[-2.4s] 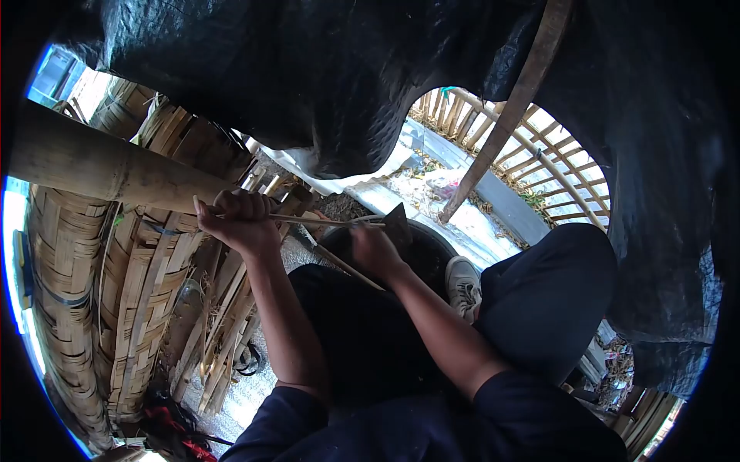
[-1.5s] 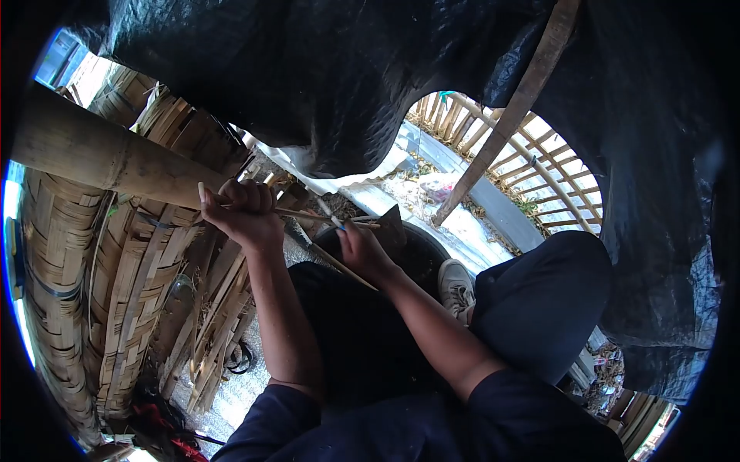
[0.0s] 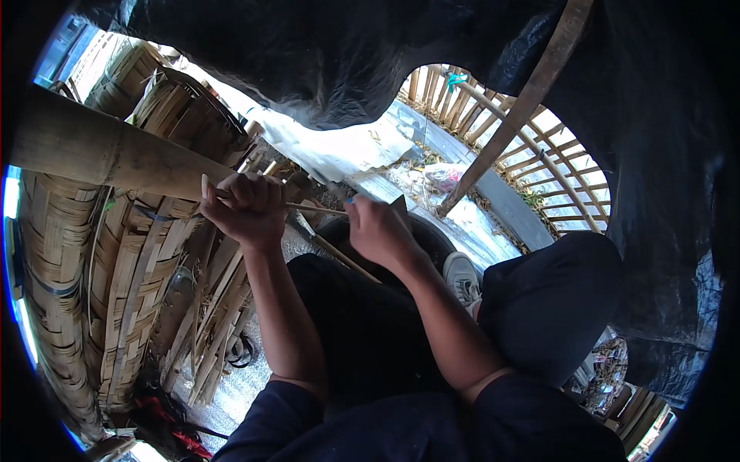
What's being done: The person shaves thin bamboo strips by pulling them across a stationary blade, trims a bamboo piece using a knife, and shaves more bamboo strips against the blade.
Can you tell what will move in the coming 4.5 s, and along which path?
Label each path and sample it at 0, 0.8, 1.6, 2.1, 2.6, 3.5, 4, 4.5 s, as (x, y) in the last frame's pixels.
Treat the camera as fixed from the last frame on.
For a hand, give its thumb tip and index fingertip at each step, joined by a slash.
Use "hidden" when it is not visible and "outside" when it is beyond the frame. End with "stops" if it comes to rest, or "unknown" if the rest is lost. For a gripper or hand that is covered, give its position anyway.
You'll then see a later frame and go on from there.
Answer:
thin bamboo strip: (303, 207) (299, 222) (305, 222) (304, 226) (299, 222) (305, 220) (295, 215) (296, 213)
small knife with blue handle: (343, 195) (332, 221) (335, 215) (344, 219) (333, 220) (366, 219) (339, 219) (369, 218)
left hand: (200, 181)/(239, 208) (197, 201)/(237, 223) (206, 199)/(248, 223) (204, 202)/(240, 224) (203, 200)/(240, 222) (204, 192)/(244, 218) (194, 191)/(232, 216) (190, 190)/(228, 213)
right hand: (353, 206)/(359, 219) (333, 225)/(343, 228) (337, 232)/(346, 234) (350, 231)/(354, 229) (346, 235)/(350, 235) (372, 234)/(375, 230) (347, 232)/(349, 227) (368, 232)/(374, 231)

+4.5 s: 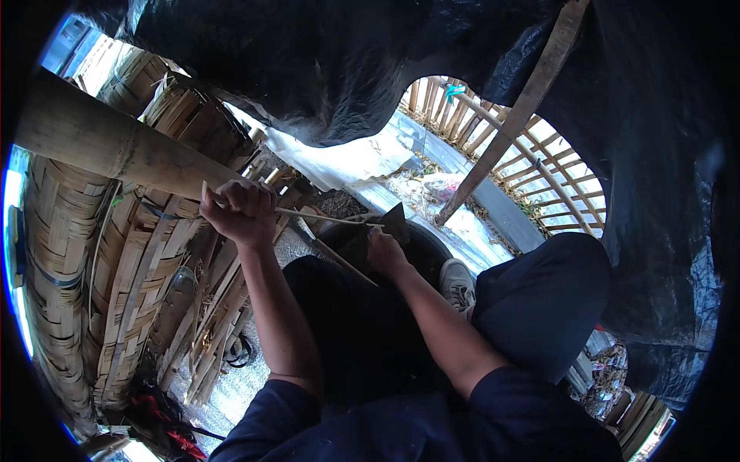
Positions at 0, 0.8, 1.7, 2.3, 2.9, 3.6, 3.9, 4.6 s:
thin bamboo strip: (298, 214) (300, 212) (304, 212) (311, 214) (309, 213) (304, 207) (322, 213) (319, 204)
small knife with blue handle: (368, 223) (352, 220) (356, 222) (368, 226) (391, 234) (405, 221) (400, 223) (341, 213)
left hand: (200, 188)/(235, 211) (204, 184)/(239, 209) (207, 180)/(246, 207) (211, 187)/(259, 207) (210, 187)/(258, 206) (213, 183)/(251, 192) (230, 196)/(265, 206) (223, 178)/(264, 202)
right hand: (367, 236)/(372, 236) (355, 236)/(358, 232) (362, 236)/(367, 236) (372, 239)/(375, 238) (391, 249)/(394, 247) (407, 226)/(401, 237) (402, 231)/(395, 243) (345, 220)/(343, 231)

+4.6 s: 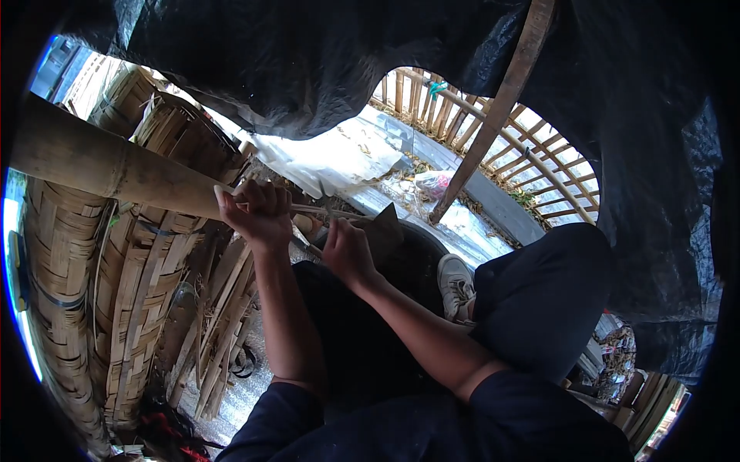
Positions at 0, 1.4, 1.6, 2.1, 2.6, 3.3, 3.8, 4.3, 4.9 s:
small knife with blue handle: (331, 216) (313, 214) (348, 214) (313, 220) (333, 221) (340, 219) (315, 213) (320, 212) (376, 225)
left hand: (211, 190)/(253, 209) (210, 196)/(249, 215) (206, 203)/(245, 219) (199, 204)/(239, 220) (199, 206)/(237, 221) (200, 200)/(238, 217) stops
right hand: (334, 222)/(334, 234) (314, 221)/(320, 233) (346, 221)/(348, 232) (319, 228)/(327, 237) (336, 224)/(342, 237) (342, 220)/(347, 231) (315, 219)/(321, 228) (324, 219)/(328, 227) (369, 226)/(373, 236)

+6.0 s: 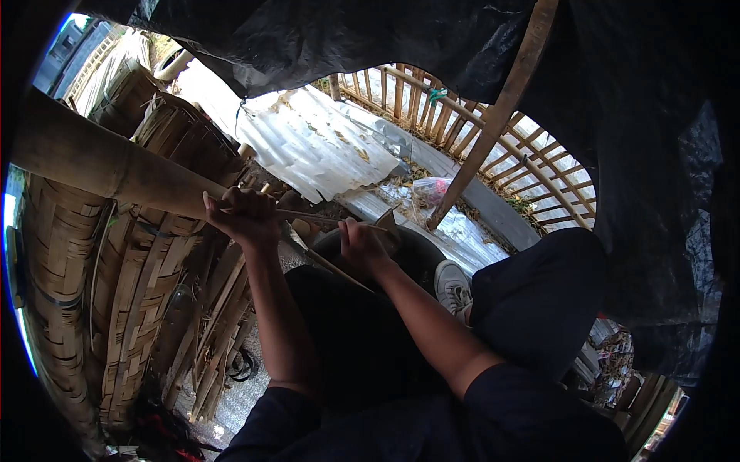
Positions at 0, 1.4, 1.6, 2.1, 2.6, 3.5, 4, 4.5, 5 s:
small knife with blue handle: (341, 217) (389, 238) (352, 215) (313, 216) (307, 219) (340, 218) (372, 226) (383, 230) (379, 229)
right hand: (345, 226)/(351, 234) (390, 243)/(391, 254) (353, 218)/(355, 233) (316, 220)/(323, 236) (313, 224)/(318, 239) (339, 227)/(343, 237) (369, 229)/(370, 243) (377, 231)/(379, 247) (374, 232)/(376, 247)

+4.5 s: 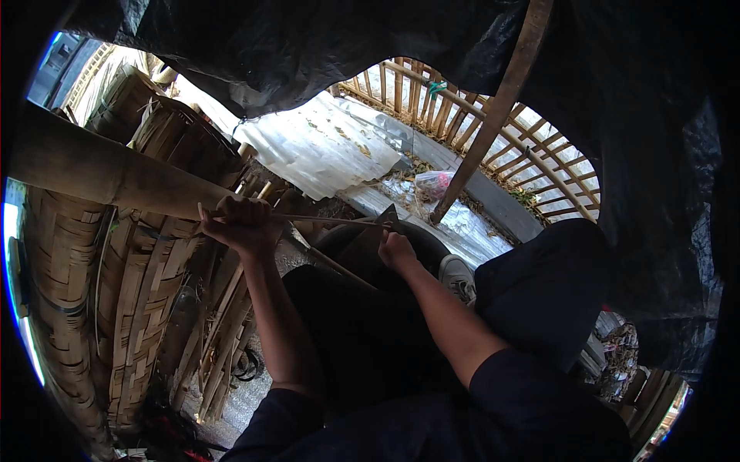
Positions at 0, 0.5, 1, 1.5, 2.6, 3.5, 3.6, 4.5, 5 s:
small knife with blue handle: (385, 226) (381, 225) (339, 217) (316, 216) (373, 221) (390, 230) (390, 232) (355, 216) (323, 213)
right hand: (379, 227)/(382, 243) (376, 228)/(379, 244) (352, 222)/(357, 235) (320, 222)/(325, 236) (373, 224)/(373, 239) (388, 237)/(392, 247) (385, 234)/(389, 245) (361, 225)/(365, 237) (327, 215)/(332, 230)

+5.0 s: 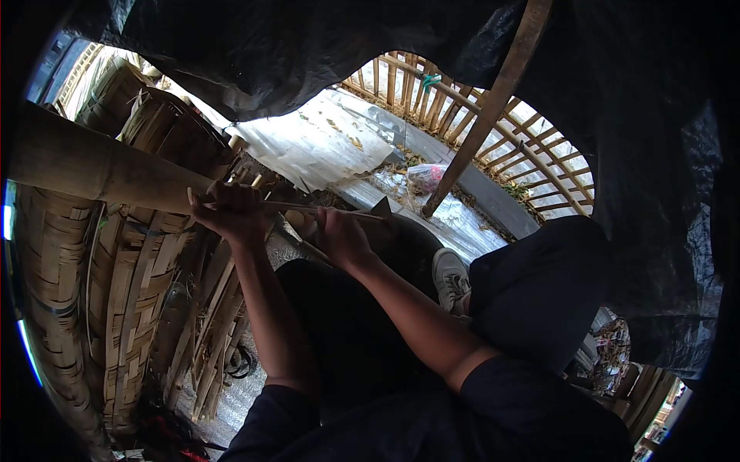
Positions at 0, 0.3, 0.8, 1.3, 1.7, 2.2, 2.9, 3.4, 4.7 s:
small knife with blue handle: (316, 206) (362, 211) (356, 209) (343, 208) (358, 211) (346, 210) (374, 218) (397, 220) (307, 209)
right hand: (320, 208)/(325, 223) (362, 215)/(370, 228) (356, 211)/(360, 227) (346, 212)/(350, 228) (358, 214)/(362, 229) (346, 213)/(350, 228) (374, 219)/(377, 233) (404, 225)/(406, 238) (312, 214)/(320, 230)

